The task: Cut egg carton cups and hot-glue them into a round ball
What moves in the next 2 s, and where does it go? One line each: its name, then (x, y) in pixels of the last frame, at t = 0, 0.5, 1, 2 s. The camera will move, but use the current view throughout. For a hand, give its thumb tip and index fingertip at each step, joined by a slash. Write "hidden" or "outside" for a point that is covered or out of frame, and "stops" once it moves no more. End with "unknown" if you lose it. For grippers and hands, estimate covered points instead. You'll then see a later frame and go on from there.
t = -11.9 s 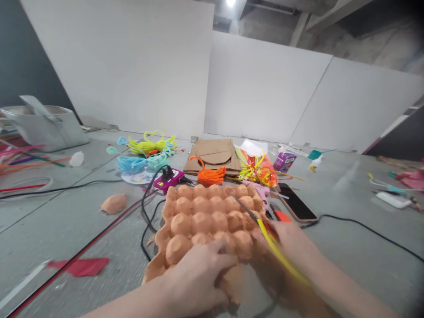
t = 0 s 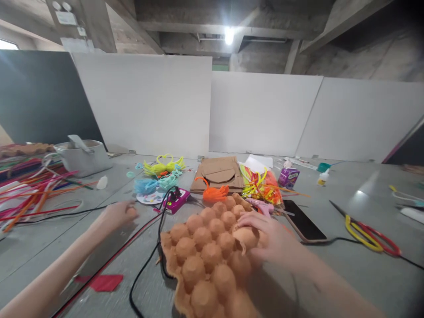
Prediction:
brown egg carton cup: (132, 209) (220, 220) (228, 220) (221, 220)
brown egg carton cup: (246, 238) (250, 224) (244, 224) (244, 215)
left hand: (147, 210)/(137, 207) (223, 227)/(222, 214) (236, 236)/(234, 213) (231, 236)/(228, 213)
right hand: (252, 250)/(238, 231) (244, 238)/(245, 213) (239, 235)/(240, 216) (249, 212)/(244, 207)

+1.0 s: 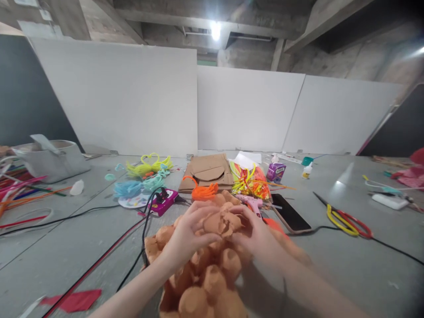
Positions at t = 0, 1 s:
brown egg carton cup: (231, 223) (231, 215)
right hand: (226, 235)/(227, 216) (236, 211)/(232, 206)

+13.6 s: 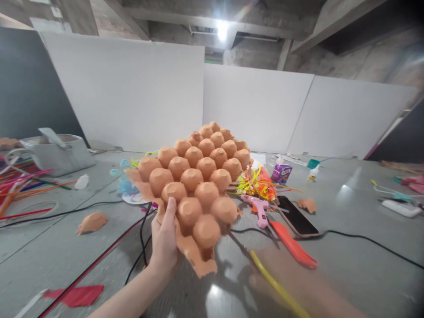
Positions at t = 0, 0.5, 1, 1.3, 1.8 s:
brown egg carton tray: (195, 185) (197, 188) (187, 176) (185, 173) hidden
scissors with yellow and red handles: hidden (260, 262) (256, 267) (256, 264) (254, 272)

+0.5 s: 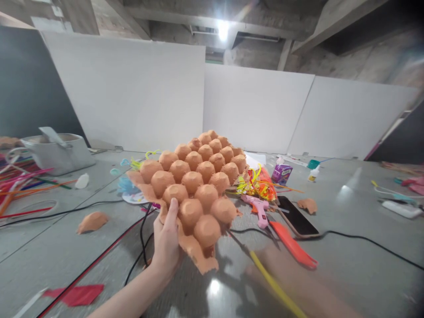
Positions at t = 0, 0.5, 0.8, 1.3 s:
brown egg carton tray: (197, 188) (187, 177) (185, 174) hidden
scissors with yellow and red handles: (260, 263) (255, 268) (256, 265) (254, 273)
left hand: (179, 196)/(181, 191) (177, 204)/(179, 196) (174, 204)/(177, 197) unknown
right hand: (244, 268)/(260, 285) (242, 273)/(255, 293) (244, 280)/(255, 288) (249, 286)/(253, 294)

